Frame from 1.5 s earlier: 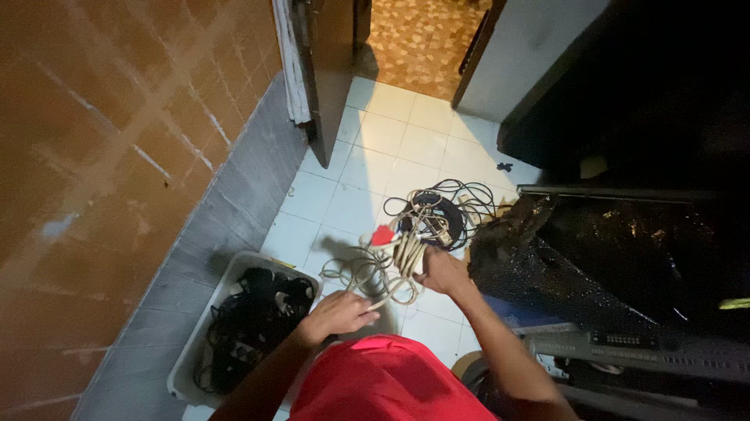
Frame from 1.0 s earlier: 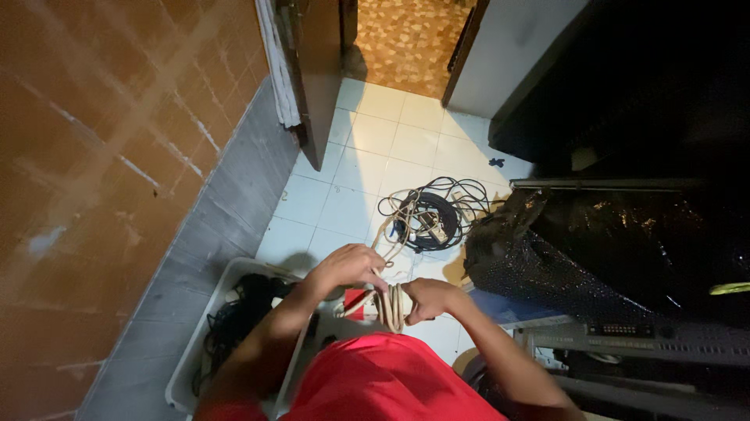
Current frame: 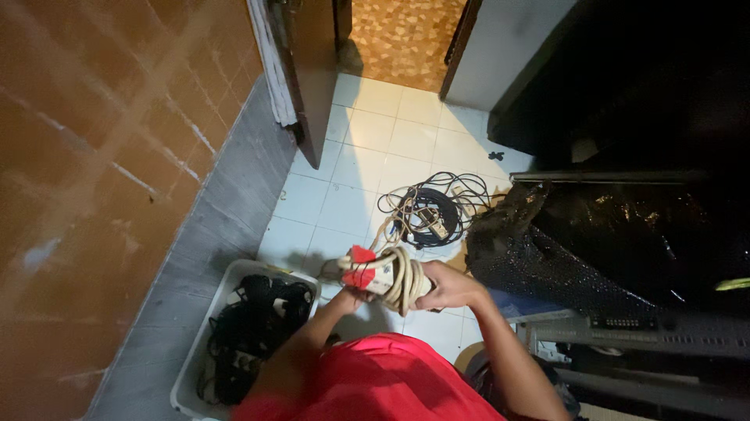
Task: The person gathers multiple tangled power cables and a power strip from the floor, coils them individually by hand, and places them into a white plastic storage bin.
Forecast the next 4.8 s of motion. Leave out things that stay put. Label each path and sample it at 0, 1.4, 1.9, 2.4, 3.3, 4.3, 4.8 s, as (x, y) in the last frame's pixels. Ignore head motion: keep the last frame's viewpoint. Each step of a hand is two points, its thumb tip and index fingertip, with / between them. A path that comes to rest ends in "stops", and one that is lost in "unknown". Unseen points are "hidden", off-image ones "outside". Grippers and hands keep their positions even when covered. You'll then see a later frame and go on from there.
power strip with beige cord and red end: (397, 280) (379, 304) (382, 297) (383, 295) (410, 230) (399, 298) (396, 306)
left hand: (370, 268)/(379, 273) (385, 268)/(376, 265) (372, 249)/(376, 252) (372, 269)/(378, 268) (364, 290)/(363, 295) (396, 285)/(378, 276) (398, 282)/(384, 272)
right hand: (412, 306)/(399, 282) (399, 323)/(402, 314) (403, 316)/(394, 309) (406, 315)/(395, 308) (415, 255)/(423, 250) (411, 309)/(417, 314) (410, 312)/(414, 323)

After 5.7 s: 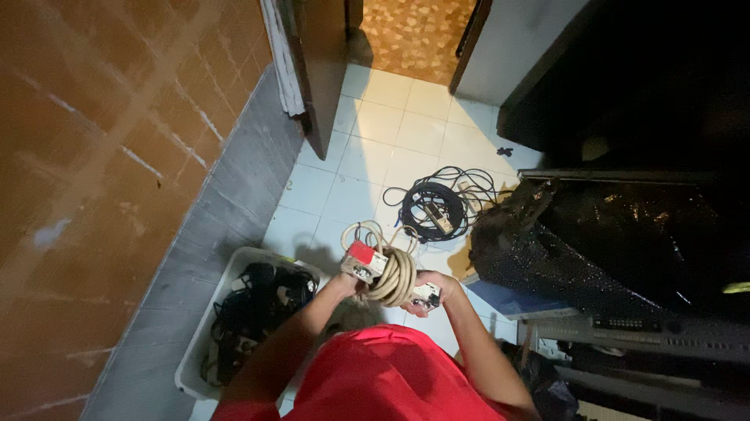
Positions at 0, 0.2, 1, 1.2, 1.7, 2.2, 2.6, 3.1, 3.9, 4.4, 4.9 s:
power strip with beige cord and red end: (393, 276) (394, 277) (381, 269) (383, 266) (380, 263) (408, 225) (415, 227) (391, 298) (385, 293) (402, 246) (431, 214)
left hand: (366, 246)/(387, 253) (342, 243)/(375, 247) (340, 240)/(369, 238) (341, 240)/(366, 236) (369, 262)/(371, 253) (370, 287)/(370, 285) (384, 292)/(373, 290) (383, 284)/(371, 268) (372, 264)/(375, 274) (373, 285)/(375, 290) (376, 300)/(370, 303)
right hand: (417, 279)/(405, 302) (416, 280)/(407, 302) (397, 297)/(388, 270) (389, 293)/(401, 262) (387, 281)/(399, 258) (410, 245)/(425, 226) (423, 251)/(435, 232) (409, 316)/(407, 303) (404, 315)/(393, 301) (418, 270)/(414, 249) (434, 236)/(441, 233)

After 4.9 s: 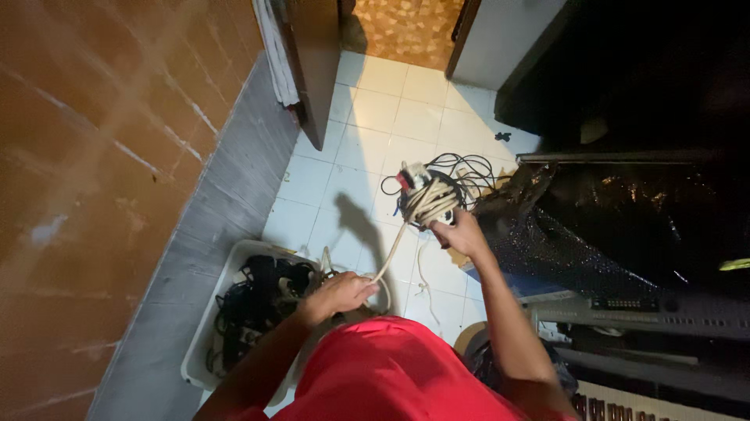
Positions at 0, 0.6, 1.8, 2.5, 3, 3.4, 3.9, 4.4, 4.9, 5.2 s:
power strip with beige cord and red end: (429, 201) (401, 264) (387, 249) (386, 243) (391, 210) (402, 205) (390, 242) (373, 261) (381, 237) (378, 239)
left hand: (376, 288)/(370, 291) (368, 263)/(363, 251) (379, 268)/(378, 260) (378, 276)/(371, 243) (382, 276)/(383, 273) (381, 293)/(381, 277) (368, 275)/(380, 266) (377, 236)/(394, 228) (376, 228)/(371, 209) (380, 233)/(344, 203)
right hand: (432, 223)/(440, 220) (415, 283)/(419, 267) (406, 274)/(394, 259) (400, 270)/(391, 255) (400, 235)/(401, 221) (407, 226)/(417, 214) (405, 253)/(413, 251) (396, 270)/(394, 280) (387, 259)/(382, 264) (387, 258)/(382, 255)

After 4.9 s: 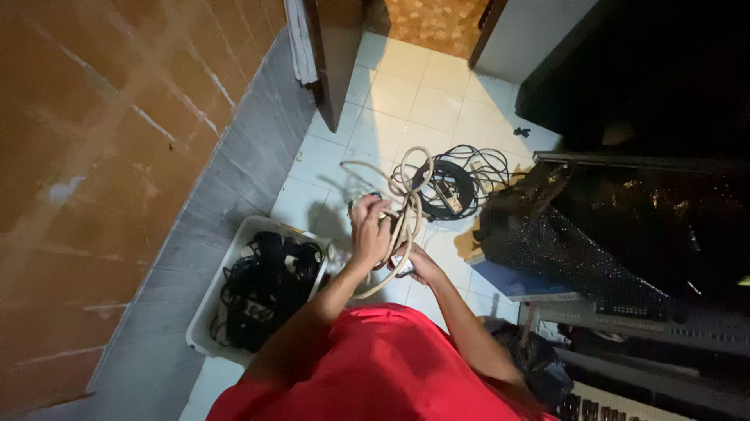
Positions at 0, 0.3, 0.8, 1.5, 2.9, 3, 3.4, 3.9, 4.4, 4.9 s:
power strip with beige cord and red end: (393, 228) (389, 229) (388, 227) (387, 224) (401, 240) (403, 244) (407, 239) (426, 232) (403, 226) (338, 258)
left hand: (389, 218)/(386, 199) (393, 224)/(360, 190) (387, 243)/(372, 213) (391, 242)/(367, 215) (342, 207)/(330, 180) (344, 203)/(335, 179) (356, 240)/(354, 244) (341, 244)/(340, 253) (342, 242)/(344, 243) (307, 288)/(302, 273)
right hand: (396, 251)/(390, 254) (396, 249)/(391, 246) (397, 252)/(392, 244) (432, 229)/(415, 218) (427, 255)/(415, 229) (429, 256)/(417, 233) (430, 254)/(420, 232) (443, 247)/(437, 244) (421, 238)/(417, 229) (355, 259)/(344, 248)

